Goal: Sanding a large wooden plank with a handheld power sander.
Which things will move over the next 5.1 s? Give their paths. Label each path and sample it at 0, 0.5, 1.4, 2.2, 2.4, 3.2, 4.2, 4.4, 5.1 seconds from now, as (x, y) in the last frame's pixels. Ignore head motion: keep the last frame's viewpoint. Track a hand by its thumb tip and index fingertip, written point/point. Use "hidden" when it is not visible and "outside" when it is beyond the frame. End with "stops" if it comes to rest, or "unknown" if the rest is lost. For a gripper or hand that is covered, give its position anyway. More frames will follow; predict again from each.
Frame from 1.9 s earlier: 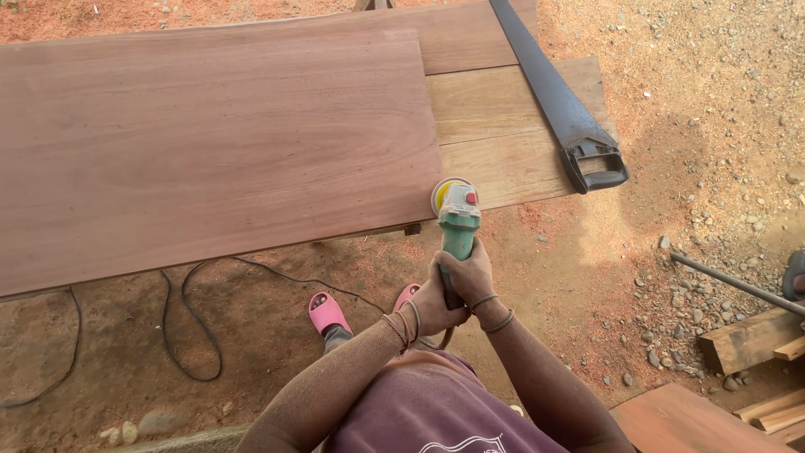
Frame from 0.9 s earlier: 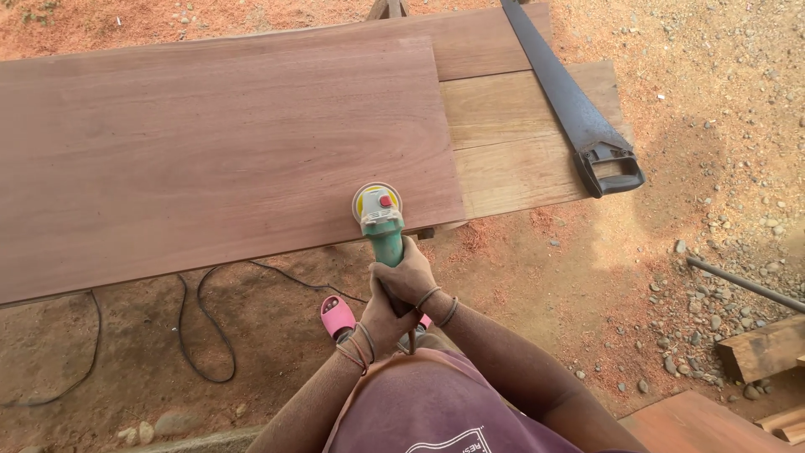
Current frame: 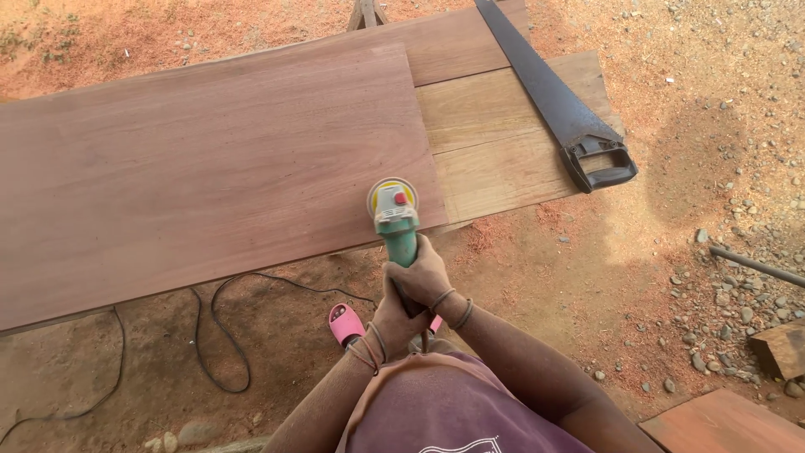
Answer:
green handheld power sander: (399, 235) (345, 241) (412, 246) (338, 275) (377, 270) (408, 262) (336, 279) (368, 274) (440, 263)
left hand: (437, 308)/(407, 270) (390, 306)/(360, 276) (439, 323)/(409, 276) (380, 345)/(348, 307) (411, 346)/(379, 302) (434, 345)/(400, 292) (382, 349)/(345, 309) (406, 349)/(371, 304) (464, 344)/(427, 290)
right hand: (387, 265)/(408, 240) (337, 271)/(359, 241) (397, 271)/(418, 248) (328, 307)/(349, 276) (365, 301)/(389, 275) (393, 290)/(416, 268) (326, 310)/(348, 279) (359, 303)/(380, 276) (426, 288)/(445, 268)

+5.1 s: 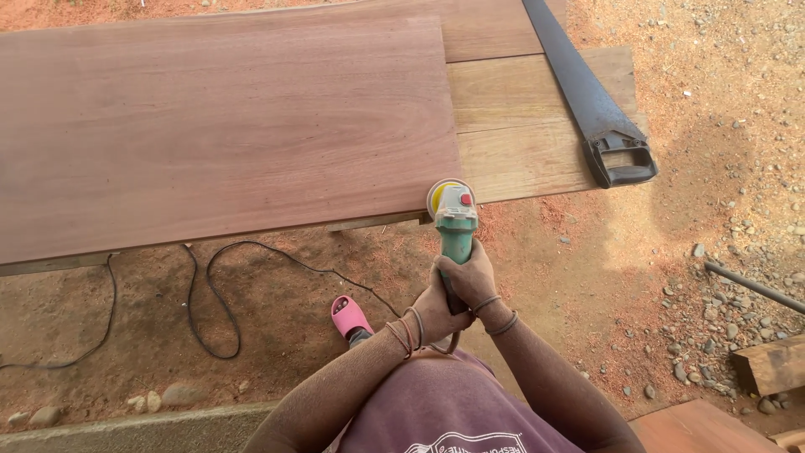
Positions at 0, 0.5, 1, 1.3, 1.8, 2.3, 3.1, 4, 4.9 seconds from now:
green handheld power sander: (455, 235) (426, 222) (291, 241) (332, 243) (415, 241) (457, 236) (294, 241) (462, 230) (341, 245)
left hand: (472, 316)/(439, 262) (441, 305)/(417, 256) (340, 305)/(313, 275) (376, 313)/(348, 276) (440, 317)/(409, 269) (462, 318)/(439, 261) (340, 304)/(308, 274) (475, 309)/(441, 253) (383, 317)/(355, 282)
right hand: (440, 259)/(458, 242) (408, 249)/(430, 232) (283, 272)/(308, 239) (321, 274)/(343, 245) (401, 266)/(422, 245) (438, 258)/(458, 245) (283, 272)/(308, 241) (446, 251)/(466, 237) (330, 275)/(353, 248)

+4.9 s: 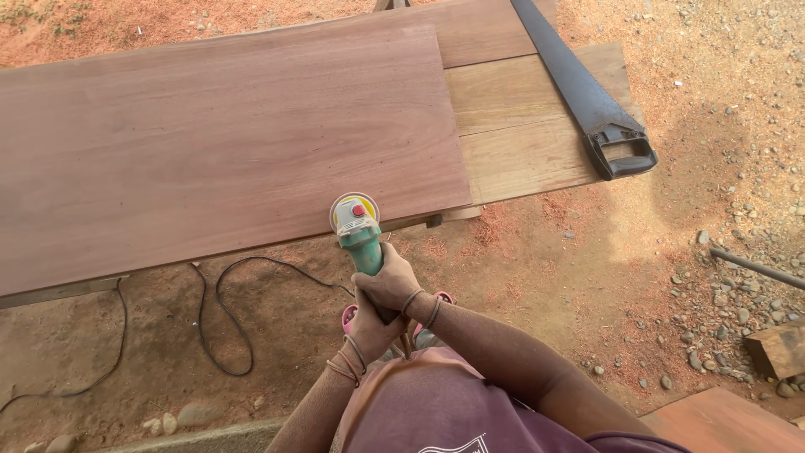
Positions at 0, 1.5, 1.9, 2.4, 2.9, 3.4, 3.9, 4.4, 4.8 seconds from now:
green handheld power sander: (364, 248) (331, 235) (294, 238) (390, 220) (472, 213) (330, 207) (310, 219) (337, 213) (294, 219)
left hand: (410, 315)/(379, 283) (379, 298)/(345, 266) (347, 299)/(312, 267) (421, 294)/(393, 253) (480, 292)/(452, 237) (372, 272)/(338, 238) (361, 276)/(322, 249) (374, 279)/(343, 241) (343, 278)/(315, 254)
right hand: (356, 278)/(376, 250) (323, 264)/(344, 236) (286, 268)/(310, 237) (377, 249)/(397, 225) (454, 232)/(469, 221) (320, 236)/(344, 210) (303, 248)/(322, 223) (329, 240)/(351, 215) (286, 250)/(309, 219)

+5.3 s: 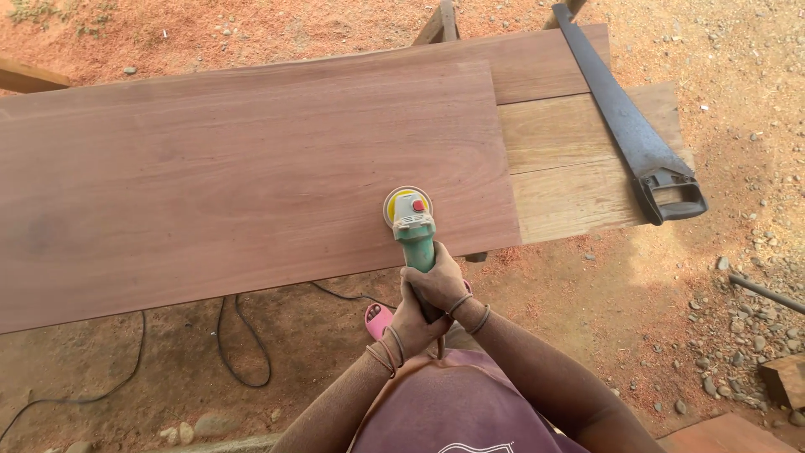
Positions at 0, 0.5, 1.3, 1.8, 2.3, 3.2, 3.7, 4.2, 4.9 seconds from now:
green handheld power sander: (416, 243) (513, 232) (366, 224) (457, 218) (532, 211) (469, 206) (528, 205) (404, 198) (513, 197)
left hand: (452, 316)/(417, 274) (531, 312)/(499, 256) (414, 292)/(386, 267) (488, 293)/(456, 251) (542, 291)/(515, 233) (500, 279)/(465, 236) (539, 285)/(511, 234) (444, 269)/(410, 237) (531, 275)/(490, 221)
right hand: (405, 271)/(422, 249) (496, 255)/(512, 240) (363, 252)/(379, 227) (446, 243)/(462, 223) (512, 232)/(528, 221) (457, 231)/(472, 214) (510, 226)/(527, 215) (398, 225)/(416, 201) (497, 217)/(512, 206)

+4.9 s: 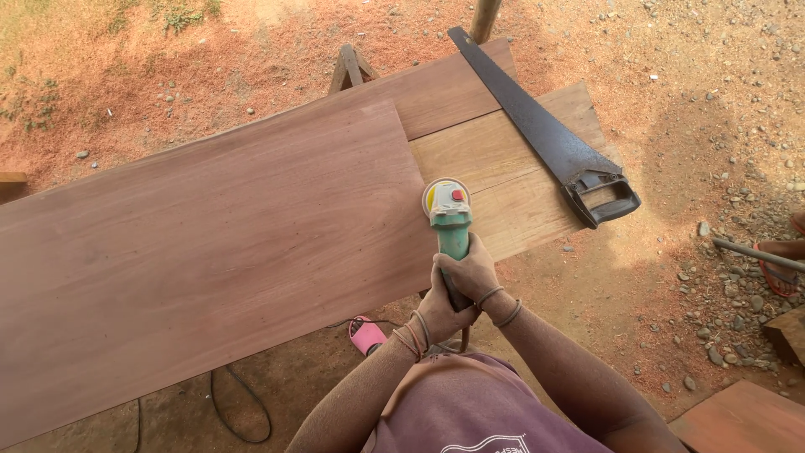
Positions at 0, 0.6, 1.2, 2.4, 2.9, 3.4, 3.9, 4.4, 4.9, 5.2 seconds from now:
green handheld power sander: (452, 232) (341, 255) (416, 246) (440, 280) (535, 263) (513, 250) (514, 246) (515, 247) (511, 238) (521, 222)
left hand: (479, 309)/(435, 258) (394, 317)/(358, 288) (454, 316)/(414, 274) (481, 353)/(446, 312) (550, 360)/(519, 285) (505, 350)/(482, 291) (493, 336)/(484, 290) (522, 331)/(490, 291) (516, 321)/(503, 299) (442, 336)/(424, 313)
right hand: (437, 257)/(455, 239) (337, 286)/(356, 253) (406, 274)/(423, 252) (431, 312)/(444, 283) (516, 286)/(523, 266) (496, 267)/(495, 252) (499, 257)/(495, 247) (498, 266)/(499, 252) (513, 253)/(498, 240) (503, 247)/(521, 215)

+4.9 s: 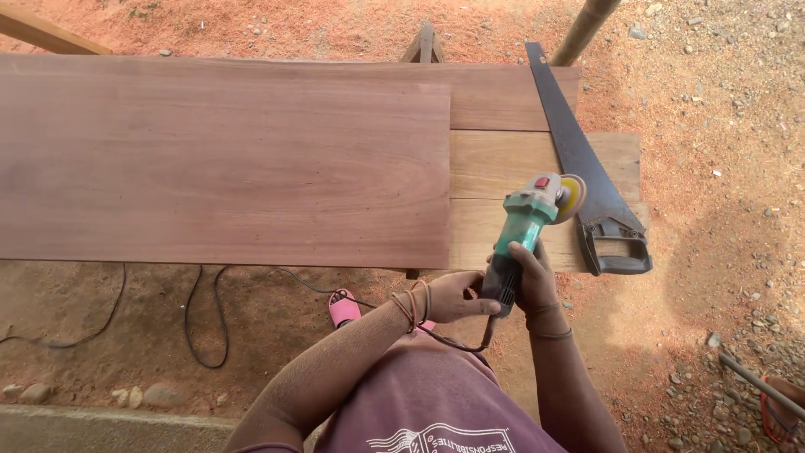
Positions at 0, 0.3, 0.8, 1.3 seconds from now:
green handheld power sander: (522, 228) (540, 223) (540, 210) (543, 208)
left hand: (498, 310)/(494, 290) (423, 303)/(415, 278) (355, 357)/(338, 337) (342, 356)/(320, 349)
right hand: (519, 244)/(510, 232) (514, 242)/(543, 221) (518, 241)/(560, 206) (515, 252)/(569, 226)

